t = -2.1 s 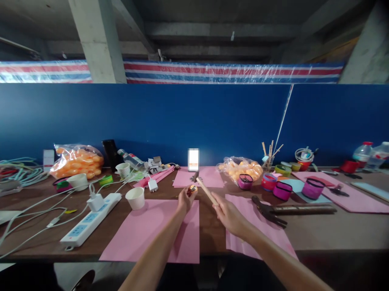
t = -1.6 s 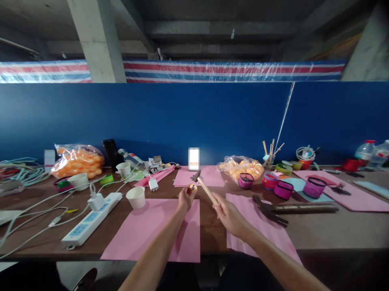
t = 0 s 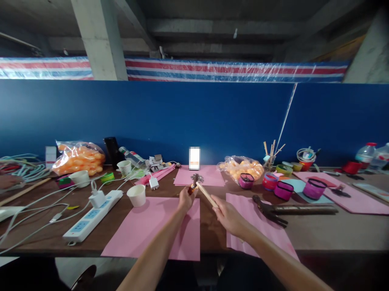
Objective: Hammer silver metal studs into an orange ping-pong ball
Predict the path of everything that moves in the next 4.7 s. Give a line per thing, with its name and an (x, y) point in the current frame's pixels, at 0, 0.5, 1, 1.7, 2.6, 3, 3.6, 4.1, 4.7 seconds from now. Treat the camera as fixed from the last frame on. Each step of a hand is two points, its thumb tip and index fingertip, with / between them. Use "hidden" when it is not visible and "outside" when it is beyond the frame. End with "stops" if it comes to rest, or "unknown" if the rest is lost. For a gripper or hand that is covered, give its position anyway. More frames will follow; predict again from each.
small hammer with light wooden handle: (208, 196) (209, 194) (209, 195) (208, 199) (209, 197) (209, 196) (219, 184) (224, 186) (229, 188)
right hand: (217, 207)/(209, 195) (216, 206)/(209, 194) (218, 206)/(210, 195) (217, 209)/(210, 196) (218, 208)/(212, 196) (218, 208)/(212, 196) (226, 191)/(220, 183) unknown

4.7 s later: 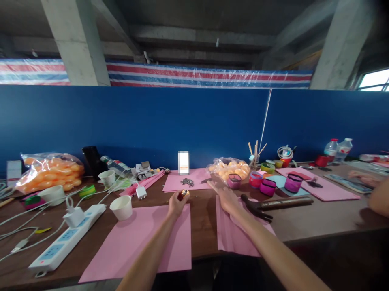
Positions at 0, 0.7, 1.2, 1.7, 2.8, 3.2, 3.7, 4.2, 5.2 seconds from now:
small hammer with light wooden handle: (219, 190) (224, 197) stops
left hand: (189, 195)/(186, 191) (190, 197)/(186, 189) (190, 199)/(188, 190) (191, 198)/(188, 190) (192, 202)/(193, 194) (191, 201)/(191, 191) stops
right hand: (222, 195)/(217, 188) (198, 196)/(197, 198) (198, 197)/(198, 199) (199, 196)/(197, 197) (197, 194)/(194, 193) stops

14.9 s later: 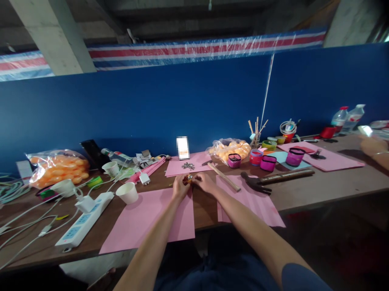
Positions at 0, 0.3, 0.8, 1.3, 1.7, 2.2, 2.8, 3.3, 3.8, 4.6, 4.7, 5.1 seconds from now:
orange ping-pong ball with silver studs: (190, 177) (190, 178) (189, 178) (190, 178) (190, 177) (189, 177) (188, 178) (187, 177) (187, 177) (184, 176) (183, 176) (175, 175)
small hammer with light wooden handle: (224, 176) (224, 176) (224, 176) (224, 176) (224, 176) (224, 176) (224, 176) (224, 176) (216, 174) (206, 170) (206, 169) (208, 185)
right hand: (192, 180)/(193, 181) (192, 180)/(193, 182) (192, 181)/(192, 182) (192, 181)/(194, 180) (194, 179)/(194, 177) (194, 179)/(194, 178) (196, 169)/(193, 171) (178, 189)/(175, 185) unknown

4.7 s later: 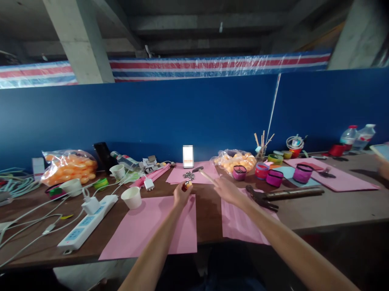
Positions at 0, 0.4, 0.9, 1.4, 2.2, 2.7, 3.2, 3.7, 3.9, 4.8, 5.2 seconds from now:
orange ping-pong ball with silver studs: (188, 185) (180, 183) (182, 183) (183, 182) (184, 183) (185, 182) (184, 184) (185, 184) (184, 183) (188, 187) (187, 185)
small hammer with light wooden handle: (211, 179) (212, 196) (215, 197) (215, 197) (215, 197) (215, 197) (215, 197) (214, 197) (213, 188) (204, 189) (203, 184)
left hand: (191, 185)/(187, 182) (183, 181)/(180, 181) (186, 181)/(182, 180) (187, 183)/(184, 180) (188, 183)/(184, 181) (188, 183)/(184, 180) (188, 183)/(185, 180) (189, 184)/(186, 181) stops
right hand: (217, 187)/(216, 186) (221, 200)/(221, 199) (216, 193)/(214, 189) (206, 182)/(207, 183) (208, 180)/(210, 180) (206, 180)/(207, 178) (204, 180)/(205, 177) (213, 198)/(215, 196) (213, 187)/(214, 188) (203, 190)/(202, 192) (204, 188)/(203, 188)

